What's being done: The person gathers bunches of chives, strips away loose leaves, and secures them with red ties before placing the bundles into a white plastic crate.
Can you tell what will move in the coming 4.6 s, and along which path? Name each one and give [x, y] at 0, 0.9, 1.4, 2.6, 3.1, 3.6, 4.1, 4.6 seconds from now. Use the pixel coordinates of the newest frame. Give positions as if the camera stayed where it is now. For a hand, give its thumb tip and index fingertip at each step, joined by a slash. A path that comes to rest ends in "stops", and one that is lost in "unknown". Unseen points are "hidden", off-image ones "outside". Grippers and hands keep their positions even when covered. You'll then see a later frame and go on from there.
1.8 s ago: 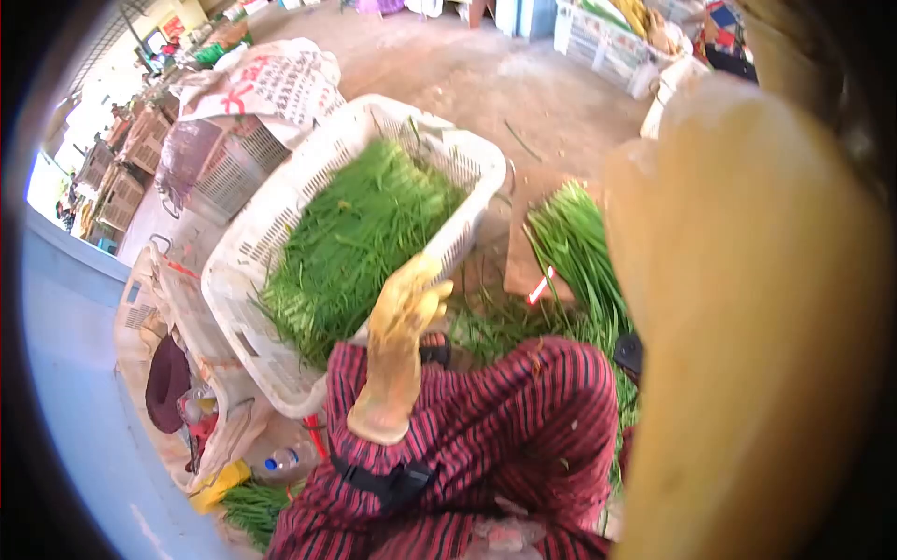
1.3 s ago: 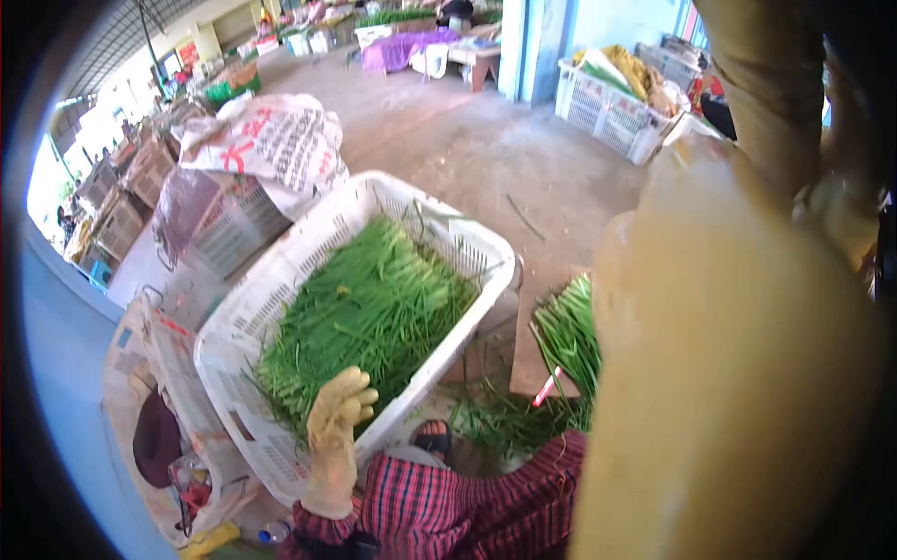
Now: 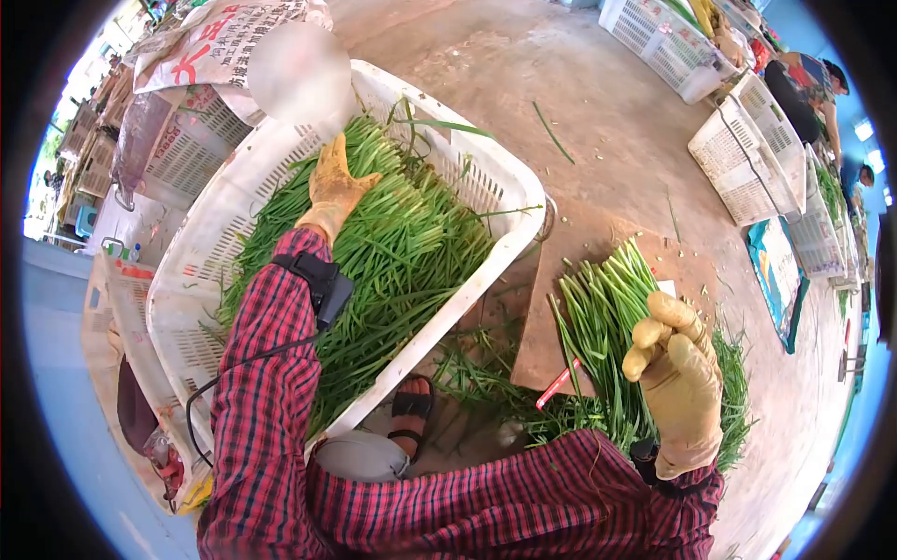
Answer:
bunch of green chives: hidden [347, 164] [346, 167] [286, 164] [246, 225] [274, 261] [188, 299] [259, 365]
left hand: [372, 171]/[340, 132] [363, 178]/[340, 128] [363, 177]/[347, 129] [300, 183]/[272, 166] [248, 249]/[232, 230] [287, 284]/[252, 249] [241, 332]/[221, 287] [284, 380]/[284, 360]
right hand: [687, 342]/[653, 300] [640, 318]/[614, 299] [613, 314]/[590, 298] [564, 342]/[541, 326] [383, 279]/[382, 225] [266, 268]/[268, 192] [220, 306]/[170, 228] [301, 394]/[253, 361]

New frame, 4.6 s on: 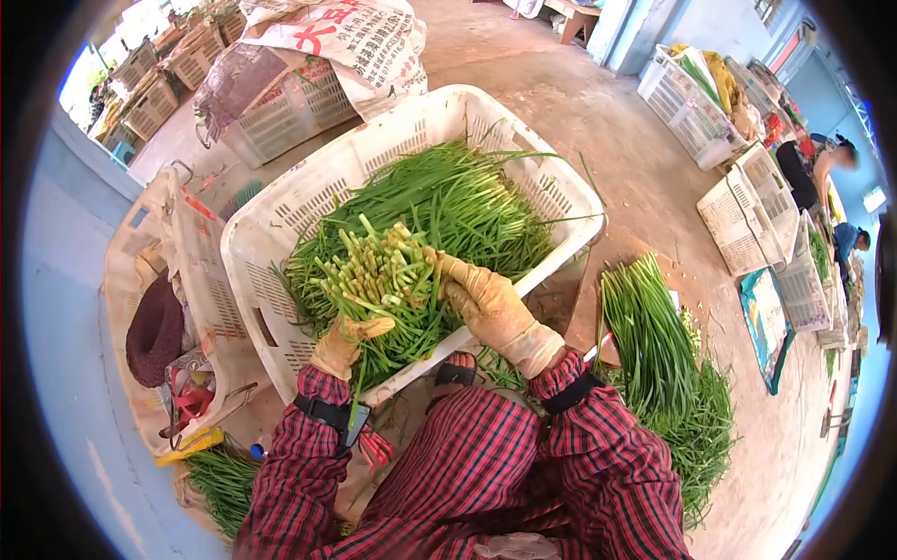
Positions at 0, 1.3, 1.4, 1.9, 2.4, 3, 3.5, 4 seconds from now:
bunch of green chives: [383, 284] [398, 283] [403, 283] [424, 281] [434, 279] [415, 291] [667, 243] [733, 374]
left hand: [376, 316]/[381, 298] [368, 321]/[380, 295] [378, 319]/[387, 299] [428, 329]/[410, 244] [447, 313]/[422, 246] [358, 275]/[356, 249] [461, 342]/[466, 307] [459, 346]/[477, 318]
right hand: [453, 292]/[430, 254] [432, 305]/[449, 239] [426, 318]/[442, 235] [433, 299]/[447, 257] [445, 288]/[451, 255] [511, 237]/[518, 229] [775, 227]/[761, 208] [821, 370]/[814, 346]

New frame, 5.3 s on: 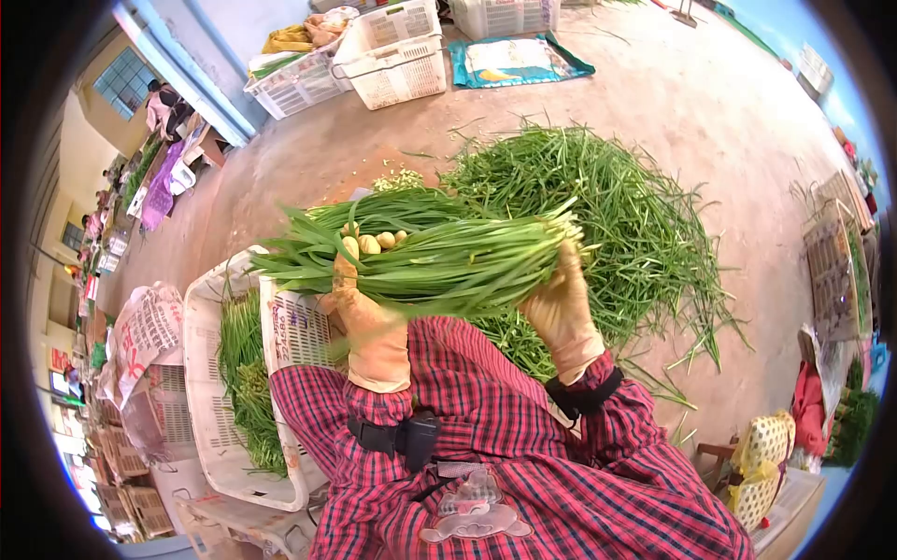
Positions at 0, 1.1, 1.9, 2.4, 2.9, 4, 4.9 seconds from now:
bunch of green chives: [428, 263] [453, 244] [425, 275] [404, 276] [407, 287] [368, 354] [383, 354]
left hand: [338, 246]/[355, 229] [376, 192]/[392, 186] [315, 236]/[351, 259] [308, 248]/[348, 261] [281, 255]/[313, 284] [244, 316]/[255, 340] [259, 374]/[286, 387]
right hand: [568, 243]/[533, 231] [566, 259]/[554, 244] [562, 266]/[557, 253] [480, 280]/[480, 267] [538, 263]/[520, 273] [525, 282]/[526, 278] [531, 275]/[525, 282]

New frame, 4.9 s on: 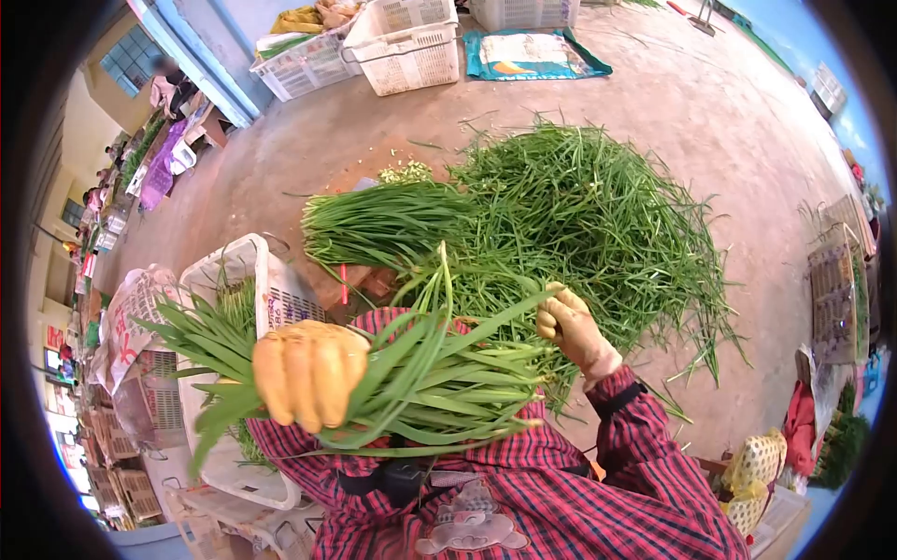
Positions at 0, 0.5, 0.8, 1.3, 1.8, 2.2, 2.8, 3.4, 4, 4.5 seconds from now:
bunch of green chives: [392, 385] [394, 402] [384, 413] [382, 343] [375, 259] [324, 240] [304, 247] [300, 272] [310, 259] [332, 277]
left hand: [253, 406]/[283, 420] [278, 443]/[283, 445] [272, 452]/[274, 452] [213, 294]/[239, 336] [270, 202]/[308, 235] [214, 170]/[229, 170] [181, 201]/[212, 188] [161, 217]/[189, 219] [168, 226]/[203, 204] [202, 248]/[237, 216]
right hand: [547, 288]/[540, 295] [539, 285]/[495, 306] [521, 317]/[503, 317] [518, 355]/[488, 345] [505, 251]/[482, 260] [571, 247]/[555, 256] [486, 224]/[466, 218] [435, 259]/[431, 264] [422, 287]/[415, 249] [546, 294]/[540, 286]

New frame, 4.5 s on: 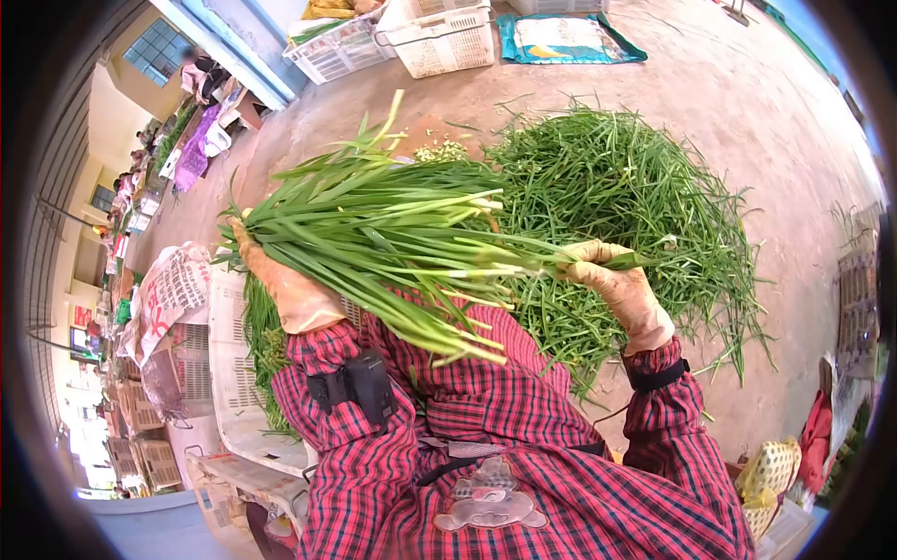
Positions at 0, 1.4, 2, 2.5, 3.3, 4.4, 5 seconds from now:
bunch of green chives: [364, 245] [363, 275] [360, 305] [362, 310] [355, 321] [342, 335] [350, 337]
left hand: [239, 217]/[274, 188] [300, 279]/[281, 252] [305, 294]/[289, 285] [318, 268]/[311, 256] [311, 261]/[314, 256] [253, 303]/[256, 313] [242, 319]/[249, 324]
right hand: [572, 268]/[566, 261] [506, 294]/[493, 292] [582, 228]/[567, 239] [529, 233]/[508, 217] [559, 293]/[560, 255] [591, 210]/[575, 209] [554, 256]/[535, 236]

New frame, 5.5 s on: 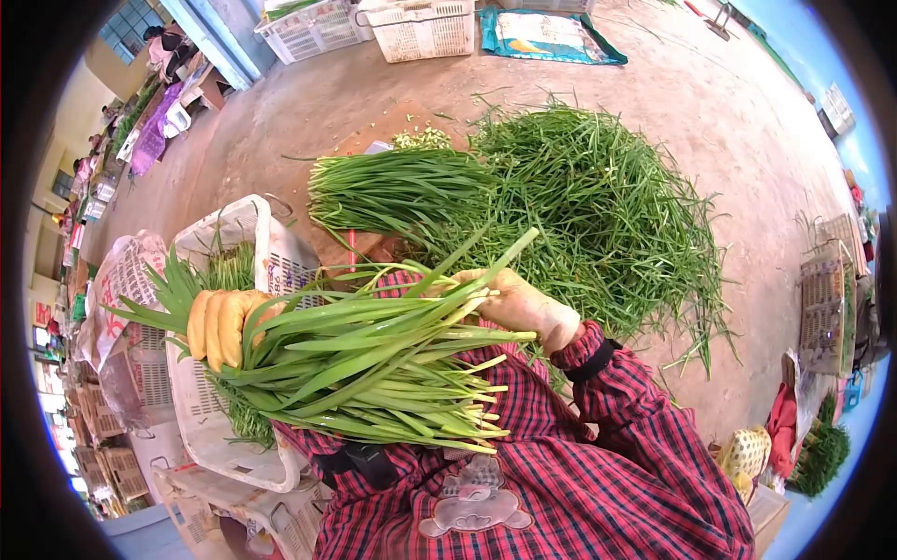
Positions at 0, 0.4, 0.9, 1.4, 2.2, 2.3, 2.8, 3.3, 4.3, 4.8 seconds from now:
bunch of green chives: [336, 353] [371, 338] [371, 271] [330, 193] [315, 191] [312, 189] [325, 192] [324, 163] [293, 189] [253, 274]
left hand: [195, 344]/[207, 353] [310, 239]/[324, 262] [255, 161]/[286, 170] [162, 95]/[227, 67] [179, 111]/[222, 102] [183, 109]/[227, 98] [183, 122]/[225, 110] [167, 160]/[194, 138] [152, 191]/[183, 160] [155, 244]/[181, 217]
right hand: [456, 302]/[438, 290] [650, 325]/[641, 315] [633, 436]/[641, 429] [464, 355]/[432, 328] [516, 265]/[540, 202] [483, 259]/[493, 206] [506, 194]/[498, 179] [435, 266]/[413, 265] [446, 310]/[440, 322] [487, 267]/[471, 245]

